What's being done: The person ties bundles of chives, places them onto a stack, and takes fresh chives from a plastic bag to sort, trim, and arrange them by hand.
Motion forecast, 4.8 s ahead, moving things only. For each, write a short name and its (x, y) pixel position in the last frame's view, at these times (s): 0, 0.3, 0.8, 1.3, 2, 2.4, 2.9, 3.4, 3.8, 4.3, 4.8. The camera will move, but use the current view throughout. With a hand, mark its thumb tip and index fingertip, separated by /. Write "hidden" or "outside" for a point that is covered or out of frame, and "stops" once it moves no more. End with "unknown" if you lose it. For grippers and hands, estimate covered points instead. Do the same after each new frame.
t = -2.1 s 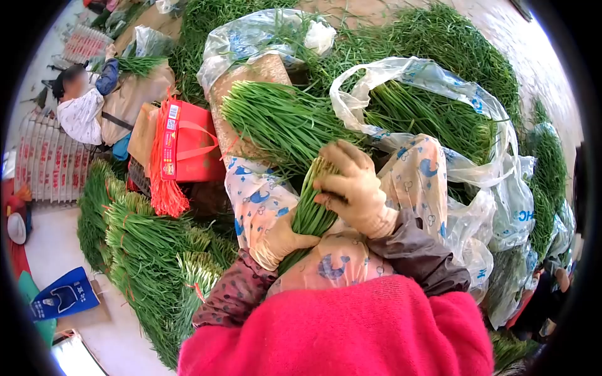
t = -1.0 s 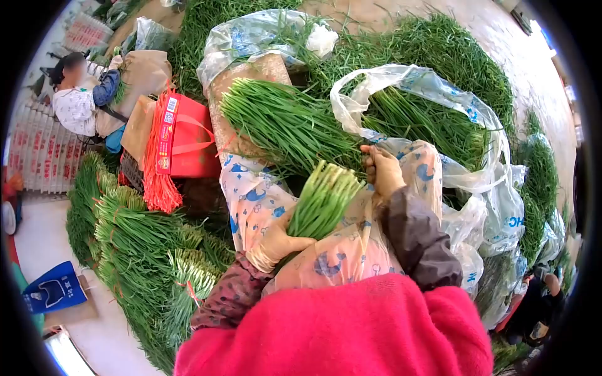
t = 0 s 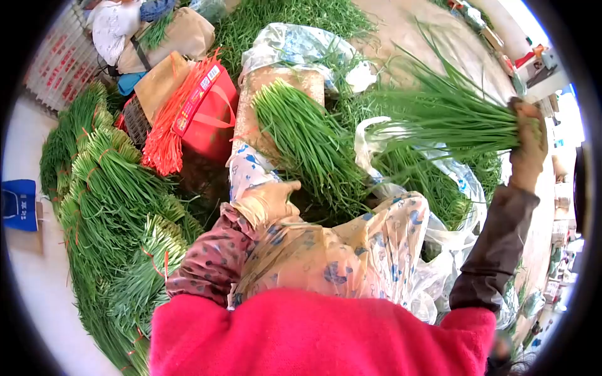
small bunch of trimmed chives: (456, 124) (392, 173) (267, 173) (262, 159) (338, 110) (291, 97) hidden hidden hidden hidden hidden
large bundle of trimmed chives: (303, 139) (303, 139) (303, 139) (303, 139) (303, 139) (295, 130) (302, 121) (306, 139) (304, 138) (307, 137) (292, 135)
red tie strip: hidden hidden hidden hidden (245, 128) (245, 128) hidden hidden hidden hidden (255, 121)
left hand: (299, 213)/(299, 187) (328, 188)/(337, 100) (264, 140)/(259, 107) (268, 124)/(248, 88) (288, 149)/(270, 120) (309, 172)/(296, 143) (271, 114)/(284, 96) (277, 114)/(294, 98) (278, 116)/(293, 98) (283, 122)/(289, 102) (230, 134)/(230, 136)
right hand: (526, 120)/(528, 104) (380, 133)/(369, 100) (261, 189)/(284, 104) (309, 194)/(329, 118) (335, 128)/(350, 100) (299, 116)/(308, 90) (290, 125)/(301, 96) (325, 88)/(321, 85) (315, 94)/(310, 93) (294, 95)/(298, 97) (294, 97)/(297, 96)

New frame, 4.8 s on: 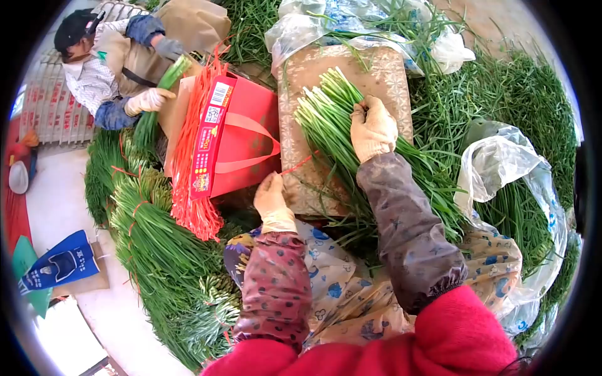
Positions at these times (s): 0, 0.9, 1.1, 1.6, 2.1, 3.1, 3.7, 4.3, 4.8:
large bundle of trimmed chives: (362, 150) (361, 148) (360, 146) (364, 155) (360, 160) (357, 159) (357, 159) (356, 161) (362, 157)
red tie strip: (303, 162) (302, 160) (360, 99) (366, 103) (366, 108) (367, 106) (368, 106) (364, 108) (349, 121)
left hand: (272, 172)/(273, 170) (282, 163)/(284, 156) (311, 140)/(312, 131) (362, 118)/(353, 103) (362, 115)/(352, 98) (362, 114)/(353, 97) (364, 113)/(354, 96) (358, 113)/(349, 93) (351, 126)/(363, 94)

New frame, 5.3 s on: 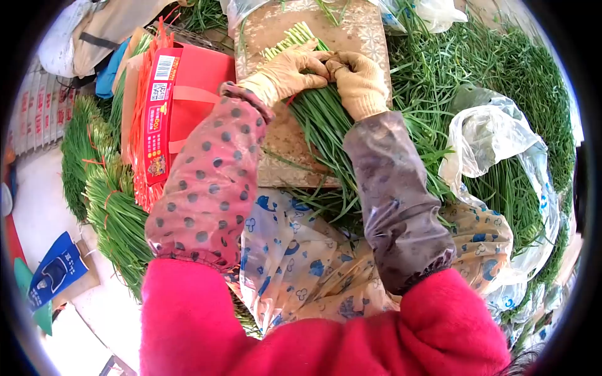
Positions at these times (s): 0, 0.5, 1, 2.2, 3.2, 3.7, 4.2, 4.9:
large bundle of trimmed chives: (331, 118) (363, 118) (372, 124) (317, 66) (364, 71) (355, 69) (371, 72) (364, 76)
red tie strip: (293, 97) (331, 74) (332, 71) hidden (294, 86) (304, 101) (314, 117) (322, 129)
left hand: (323, 87)/(327, 81) (326, 87)/(330, 84) (326, 86)/(331, 83) (297, 106)/(293, 99) (298, 102)/(300, 94) (306, 125)/(282, 72) (310, 137)/(311, 111) (317, 129)/(295, 86)
right hand: (335, 61)/(336, 59) (316, 163)/(315, 159) (353, 156)/(350, 108) (212, 150)/(212, 105) (305, 100)/(303, 94) (290, 100)/(294, 97) (280, 64)/(282, 56) (327, 161)/(328, 153)

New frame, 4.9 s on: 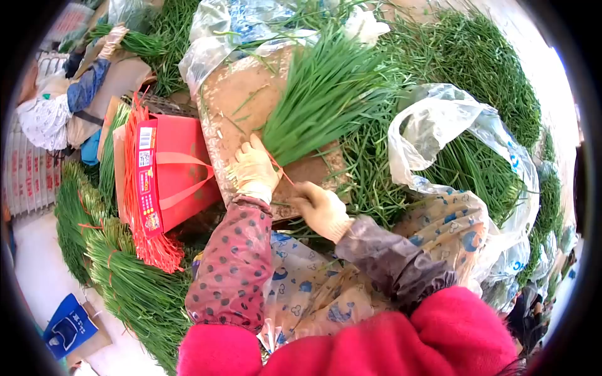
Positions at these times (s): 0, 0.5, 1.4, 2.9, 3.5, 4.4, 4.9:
large bundle of trimmed chives: (306, 113) (309, 107) (306, 109) (306, 163) (305, 218) (240, 286) (222, 334)
red tie strip: (279, 167) (278, 165) (280, 166) (250, 182) (244, 203) (172, 290) (186, 328)
left hand: (277, 168)/(252, 137) (277, 171)/(251, 132) (278, 170)/(252, 134) (257, 210)/(239, 170) (273, 219)/(277, 207) (236, 317)/(226, 276) outside/(172, 324)
right hand: (286, 192)/(287, 185) (362, 150)/(362, 137) (344, 134)/(347, 108) (334, 168)/(319, 148) (348, 282)/(332, 255) (387, 361)/(448, 347) (316, 342)/(314, 322)

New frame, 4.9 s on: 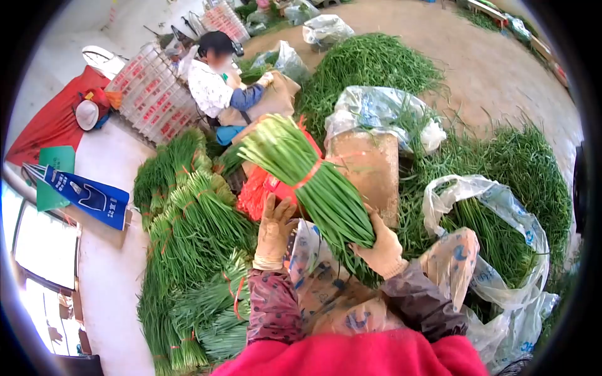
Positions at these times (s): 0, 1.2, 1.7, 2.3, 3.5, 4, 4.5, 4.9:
large bundle of trimmed chives: (318, 193) (299, 238) (301, 238) (310, 231) (209, 264) hidden hidden hidden
red tie strip: (309, 176) (283, 234) (288, 222) (307, 216) (222, 252) hidden hidden hidden
left hand: (277, 219)/(282, 192) (305, 258)/(302, 222) (311, 244)/(295, 214) (317, 249)/(297, 208) (222, 271)/(214, 248) (226, 269)/(217, 238) (443, 212)/(446, 200) (432, 223)/(444, 209)
right hand: (351, 245)/(363, 207) (283, 227)/(272, 207) (297, 213)/(294, 203) (343, 175)/(349, 146) (390, 273)/(392, 264) (413, 262)/(413, 248) (483, 228)/(492, 220) (467, 213)/(479, 199)

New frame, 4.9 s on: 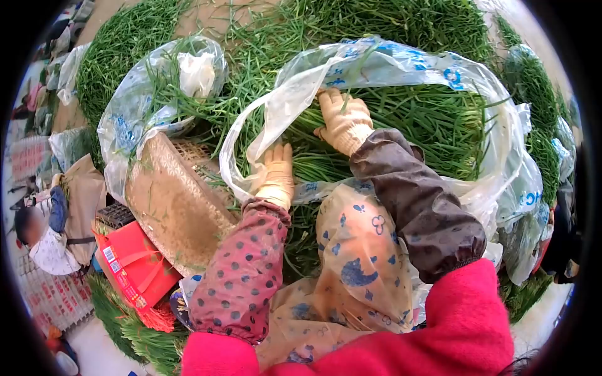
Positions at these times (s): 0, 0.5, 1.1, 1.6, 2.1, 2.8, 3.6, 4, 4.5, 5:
bunch of untrimmed chives: (320, 150) (335, 143) (343, 140) (371, 130) (365, 144) hidden (145, 365) (105, 369) (138, 341) outside
left hand: (288, 172)/(288, 142) (294, 175)/(287, 165) (321, 161)/(314, 138) (344, 184)/(325, 142) (364, 181)/(366, 155) (293, 280)/(304, 238) (138, 312)/(133, 302) (137, 295)/(124, 273) (172, 301)/(169, 279) (215, 319)/(232, 301)
right hand: (320, 129)/(323, 92) (303, 160)/(309, 130) (321, 179)/(311, 124) (348, 157)/(337, 111) (353, 167)/(348, 128) unknown

